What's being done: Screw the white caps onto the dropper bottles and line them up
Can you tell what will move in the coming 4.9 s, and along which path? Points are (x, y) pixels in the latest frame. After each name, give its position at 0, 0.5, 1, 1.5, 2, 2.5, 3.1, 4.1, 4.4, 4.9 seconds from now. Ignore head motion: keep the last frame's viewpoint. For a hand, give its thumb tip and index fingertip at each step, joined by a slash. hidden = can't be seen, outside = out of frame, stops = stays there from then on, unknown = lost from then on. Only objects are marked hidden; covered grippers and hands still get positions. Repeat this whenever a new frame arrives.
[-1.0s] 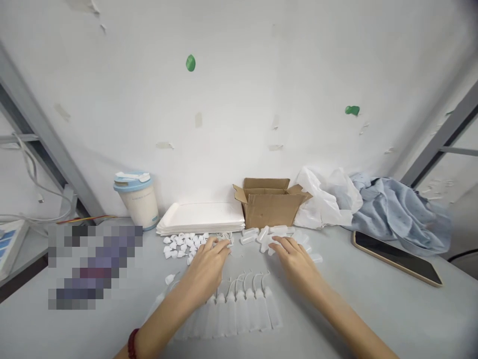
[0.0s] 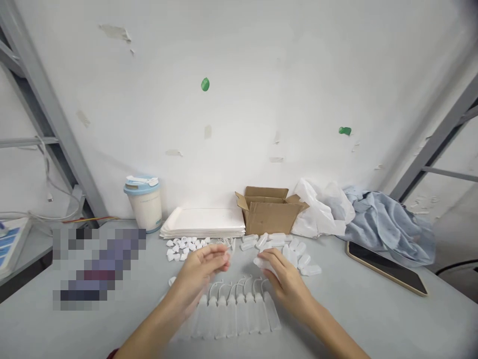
translucent dropper bottle: (264, 264) (256, 278) (257, 280) (260, 280) (262, 282) (263, 279) (264, 277) (265, 274) (267, 277) (280, 292)
white tethered nozzle cap: (228, 255) (246, 271) (246, 273) (251, 275) (251, 276) (252, 274) (255, 268) (260, 265) (263, 265) (273, 275)
left hand: (229, 254)/(227, 252) (249, 274)/(247, 273) (249, 274)/(254, 275) (253, 280)/(254, 277) (255, 281)/(257, 276) (254, 281)/(255, 286) (252, 289)/(261, 270) (247, 293)/(258, 273) (260, 290)/(265, 267) (269, 301)/(280, 273)
right hand: (268, 267)/(257, 259) (263, 284)/(249, 272) (261, 287)/(247, 270) (263, 286)/(253, 271) (263, 288)/(255, 275) (262, 285)/(258, 272) (263, 280)/(257, 268) (266, 277)/(262, 265) (264, 279)/(261, 267) (275, 274)/(274, 277)

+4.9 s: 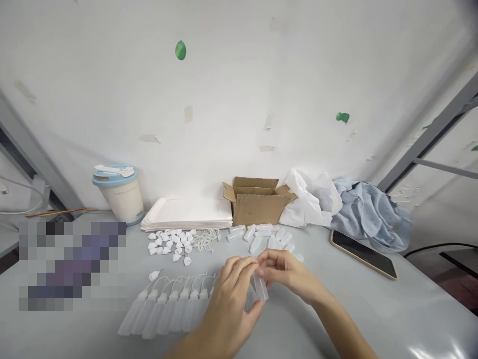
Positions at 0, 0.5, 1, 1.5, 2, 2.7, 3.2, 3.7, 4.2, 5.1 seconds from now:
translucent dropper bottle: (261, 286) (266, 304) (265, 307) (261, 297) stops
white tethered nozzle cap: (255, 269) (256, 275) (257, 280) (257, 285) stops
translucent dropper bottle: (294, 260) (293, 259) (293, 259) (294, 267) (267, 263) (256, 270) (256, 268) (205, 241) (210, 235) (209, 235)
left hand: (250, 294)/(263, 268) (259, 309)/(267, 289) (261, 319)/(266, 295) (185, 252)/(191, 253) (190, 247)/(192, 251) (192, 241)/(196, 245) (192, 239)/(195, 243) (193, 238)/(199, 243) (192, 236)/(196, 239) (198, 240)/(202, 232)
right hand: (257, 270)/(256, 271) (264, 293)/(266, 289) (301, 260)/(301, 260) (298, 273)/(290, 267) (262, 267)/(262, 264) (250, 275)/(247, 269) (252, 272)/(250, 269) (201, 251)/(203, 246) (204, 237)/(202, 235) (206, 231)/(199, 233)

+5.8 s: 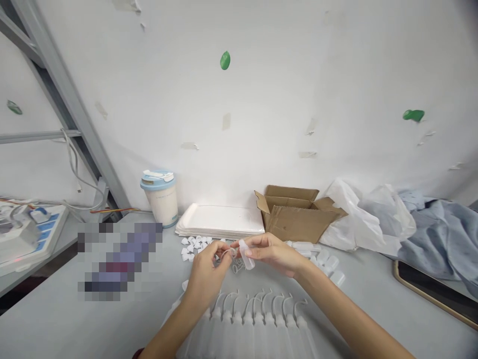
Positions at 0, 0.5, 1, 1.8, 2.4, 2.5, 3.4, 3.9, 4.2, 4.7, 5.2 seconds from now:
translucent dropper bottle: (246, 255) (250, 252) (250, 255) (267, 231) (248, 255) (248, 256) (253, 246) (250, 253) (245, 263) (242, 261) (242, 252)
white tethered nozzle cap: (233, 251) (230, 248) (229, 249) (228, 255) (235, 251) (235, 251) (233, 273) (229, 261) (232, 258) (235, 258) (235, 250)
white tethered nozzle cap: (238, 262) (239, 250) (239, 252) (249, 227) (239, 259) (239, 261) (243, 249) hidden hidden hidden hidden
left hand: (230, 250)/(232, 255) (231, 246)/(230, 252) (230, 248)/(230, 254) (227, 253)/(228, 257) (234, 251)/(235, 258) (234, 251)/(234, 258) (228, 275)/(230, 281) (222, 275)/(233, 284) (230, 259)/(233, 262) (234, 259)/(240, 257) (235, 254)/(236, 252)
right hand: (246, 254)/(233, 249) (250, 252)/(238, 246) (251, 253)/(237, 249) (267, 227)/(261, 230) (248, 254)/(236, 247) (247, 256)/(235, 250) (249, 253)/(250, 254) (248, 260)/(249, 261) (242, 273)/(242, 271) (239, 270)/(237, 273) (239, 261)/(230, 244)

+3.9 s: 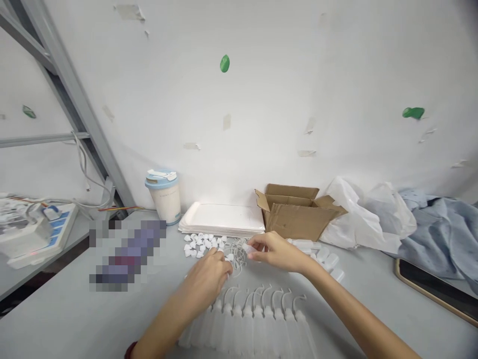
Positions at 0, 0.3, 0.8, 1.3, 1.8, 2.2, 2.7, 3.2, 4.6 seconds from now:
translucent dropper bottle: (250, 250) (245, 260) (242, 257) (242, 249) (242, 253) (239, 253) (239, 248) (316, 310) outside
white tethered nozzle cap: (230, 258) (232, 255) (235, 254) (235, 247) (233, 250) (232, 248) (239, 243) (304, 291) (310, 316)
translucent dropper bottle: (337, 274) (337, 274) (337, 274) (337, 274) (337, 274) (337, 274) (337, 274) (337, 274) (343, 285)
left hand: (223, 271)/(233, 280) (230, 255)/(233, 258) (234, 255)/(240, 254) (235, 250)/(235, 249) (236, 250)/(236, 249) (235, 246)/(237, 245) (234, 249)/(232, 240) (246, 268)/(245, 260) (231, 265)/(241, 267)
right hand: (247, 256)/(249, 258) (242, 268)/(241, 266) (238, 265)/(237, 268) (239, 257)/(230, 241) (240, 259)/(231, 249) (235, 259)/(232, 250) (238, 252)/(236, 244) (303, 296)/(306, 303) (338, 272)/(334, 277)

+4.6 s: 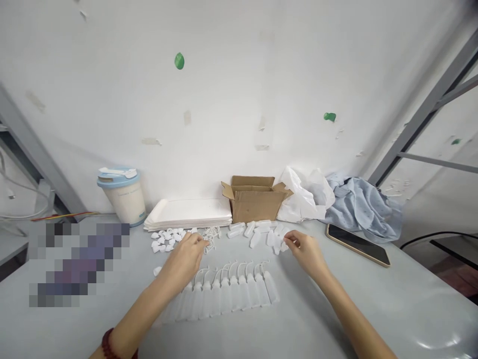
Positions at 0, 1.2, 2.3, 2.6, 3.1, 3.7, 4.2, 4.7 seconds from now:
translucent dropper bottle: (287, 245) (245, 244) (240, 252) (239, 252) (235, 257) stops
white tethered nozzle cap: (207, 241) (197, 234) (194, 231) (193, 231) (202, 237) (232, 256) (237, 257) (238, 253)
left hand: (200, 249)/(211, 250) (197, 234)/(200, 233) (194, 231)/(195, 232) (196, 235)/(197, 237) (201, 240)/(205, 244) (225, 263)/(237, 258) (226, 273)/(244, 261) (225, 268)/(237, 257)
right hand: (286, 238)/(284, 243) (256, 246)/(242, 242) (248, 257)/(237, 250) (247, 259)/(236, 251) (242, 267)/(232, 256) (239, 272)/(231, 254) (241, 268)/(236, 253) (240, 268)/(239, 255)

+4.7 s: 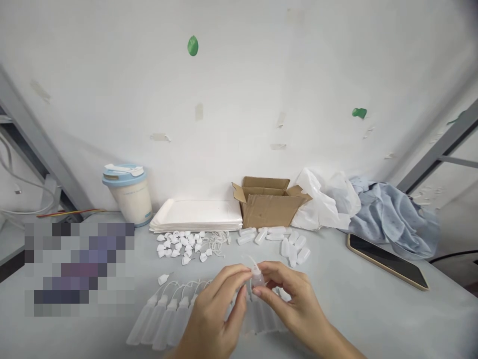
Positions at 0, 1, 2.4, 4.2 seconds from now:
translucent dropper bottle: (259, 281) (259, 290) (249, 290) outside
white tethered nozzle cap: (255, 270) (253, 281) (249, 268) outside
left hand: (240, 287)/(255, 275) (248, 283)/(252, 293) (244, 300)/(253, 274) outside/(126, 342)
right hand: (257, 287)/(255, 271) (255, 298)/(257, 286) (258, 275)/(253, 273) (281, 236)/(282, 246)

